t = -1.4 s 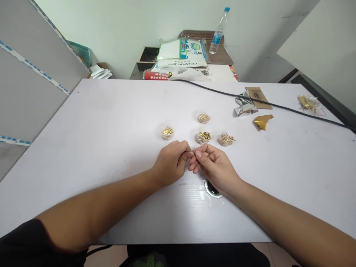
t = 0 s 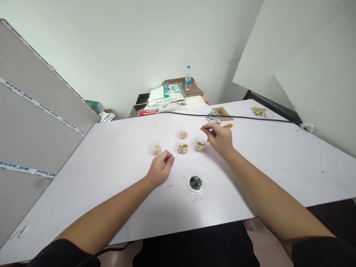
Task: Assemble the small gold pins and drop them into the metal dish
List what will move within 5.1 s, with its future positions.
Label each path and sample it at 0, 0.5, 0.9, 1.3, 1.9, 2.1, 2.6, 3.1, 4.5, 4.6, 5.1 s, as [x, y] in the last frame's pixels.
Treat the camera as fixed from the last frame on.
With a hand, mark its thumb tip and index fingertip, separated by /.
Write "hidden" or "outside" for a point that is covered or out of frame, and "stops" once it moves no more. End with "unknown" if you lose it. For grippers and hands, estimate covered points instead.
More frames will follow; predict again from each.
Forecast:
left hand: [172, 157]/[170, 163] [173, 159]/[172, 163] [174, 158]/[171, 164] [177, 161]/[175, 163] [175, 159]/[174, 164] [175, 160]/[174, 165] [175, 160]/[173, 166] [175, 165]/[176, 167] [196, 146]/[199, 148] stops
right hand: [203, 128]/[202, 130] [188, 139]/[185, 140] [192, 136]/[186, 132] [191, 144]/[188, 141] [181, 154]/[184, 146] [184, 154]/[186, 142] [205, 138]/[201, 142] [210, 134]/[201, 138] [196, 155]/[195, 144] stops

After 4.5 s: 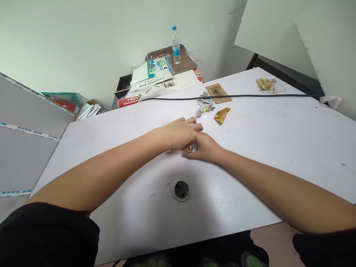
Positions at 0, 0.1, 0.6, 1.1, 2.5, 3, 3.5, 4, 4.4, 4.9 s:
left hand: [183, 144]/[186, 147] [183, 145]/[185, 148] [185, 146]/[186, 148] [184, 145]/[182, 150] [169, 196]/[170, 195] [169, 200]/[168, 199] [169, 200]/[167, 199] [164, 189]/[166, 189] [153, 169]/[153, 171] [156, 165]/[157, 167]
right hand: [184, 154]/[182, 141] [184, 154]/[182, 141] [185, 155]/[183, 143] [184, 155]/[184, 145] [169, 139]/[168, 144] [171, 142]/[172, 147] [173, 142]/[173, 147] [160, 140]/[163, 145] [160, 163]/[165, 172] [162, 168]/[161, 172]

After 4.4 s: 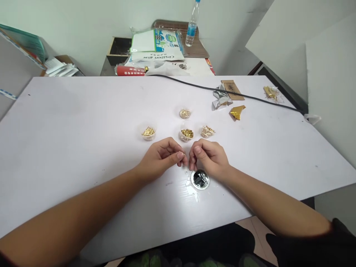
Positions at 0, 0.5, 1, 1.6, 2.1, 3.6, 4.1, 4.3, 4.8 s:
left hand: [185, 155]/[180, 157] [185, 151]/[185, 153] [186, 153]/[183, 156] [184, 158]/[182, 163] [185, 154]/[179, 167] [186, 153]/[180, 166] [185, 154]/[183, 166] [185, 154]/[182, 165] [183, 153]/[180, 164]
right hand: [193, 149]/[193, 159] [189, 155]/[188, 159] [190, 156]/[189, 160] [192, 156]/[188, 161] [190, 157]/[187, 162] [189, 157]/[185, 163] [191, 158]/[186, 163] [194, 157]/[189, 165] [191, 157]/[188, 164]

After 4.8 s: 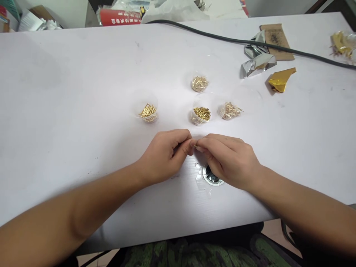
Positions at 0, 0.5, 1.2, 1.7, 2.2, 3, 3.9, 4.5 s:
thin gold pin: [195, 146] [194, 142] [196, 145] [198, 143] hidden hidden [195, 140] [186, 133]
left hand: [194, 142]/[189, 155] [194, 138]/[191, 151] [196, 140]/[191, 154] [196, 141]/[192, 155] [195, 144]/[188, 157] [194, 139]/[188, 154] [196, 137]/[190, 150] [182, 127]/[181, 144]
right hand: [205, 147]/[201, 156] [206, 146]/[200, 150] [201, 147]/[214, 152] [201, 144]/[201, 144] [205, 138]/[197, 142] [198, 142]/[202, 149] [200, 141]/[201, 139] [209, 136]/[201, 135]

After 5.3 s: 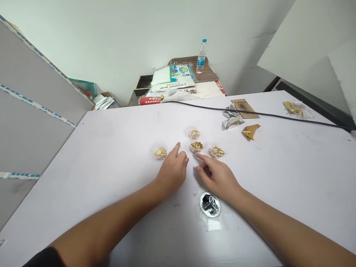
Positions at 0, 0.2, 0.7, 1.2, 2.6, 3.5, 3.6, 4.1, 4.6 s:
thin gold pin: hidden hidden hidden [183, 168] [187, 174] [187, 176] stops
left hand: [185, 159]/[184, 166] [186, 159]/[187, 166] [187, 174]/[188, 180] [181, 166]/[186, 162] [186, 172]/[184, 178] [186, 172]/[184, 180] [186, 173]/[183, 180] stops
right hand: [199, 167]/[194, 155] [199, 167]/[194, 155] [198, 172]/[194, 163] [193, 164]/[190, 163] [192, 174]/[190, 168] [192, 177]/[188, 169] [192, 177]/[188, 169] [193, 179]/[192, 184] [193, 180]/[198, 185]

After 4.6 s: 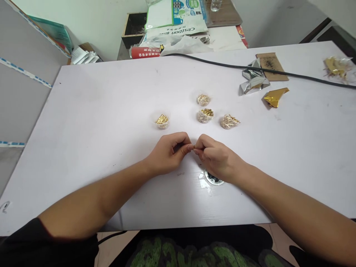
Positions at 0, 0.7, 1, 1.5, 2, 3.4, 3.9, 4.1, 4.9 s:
left hand: [194, 145]/[186, 153] [187, 148]/[184, 155] [182, 150]/[182, 157] [193, 148]/[186, 156] [190, 142]/[187, 148] [190, 147]/[187, 152] stops
right hand: [198, 151]/[204, 155] [197, 153]/[194, 158] [191, 155]/[191, 158] [199, 152]/[192, 142] [203, 146]/[197, 144] [254, 92]/[242, 92] [215, 108]/[213, 113] [215, 110]/[210, 114] [212, 117]/[206, 117]

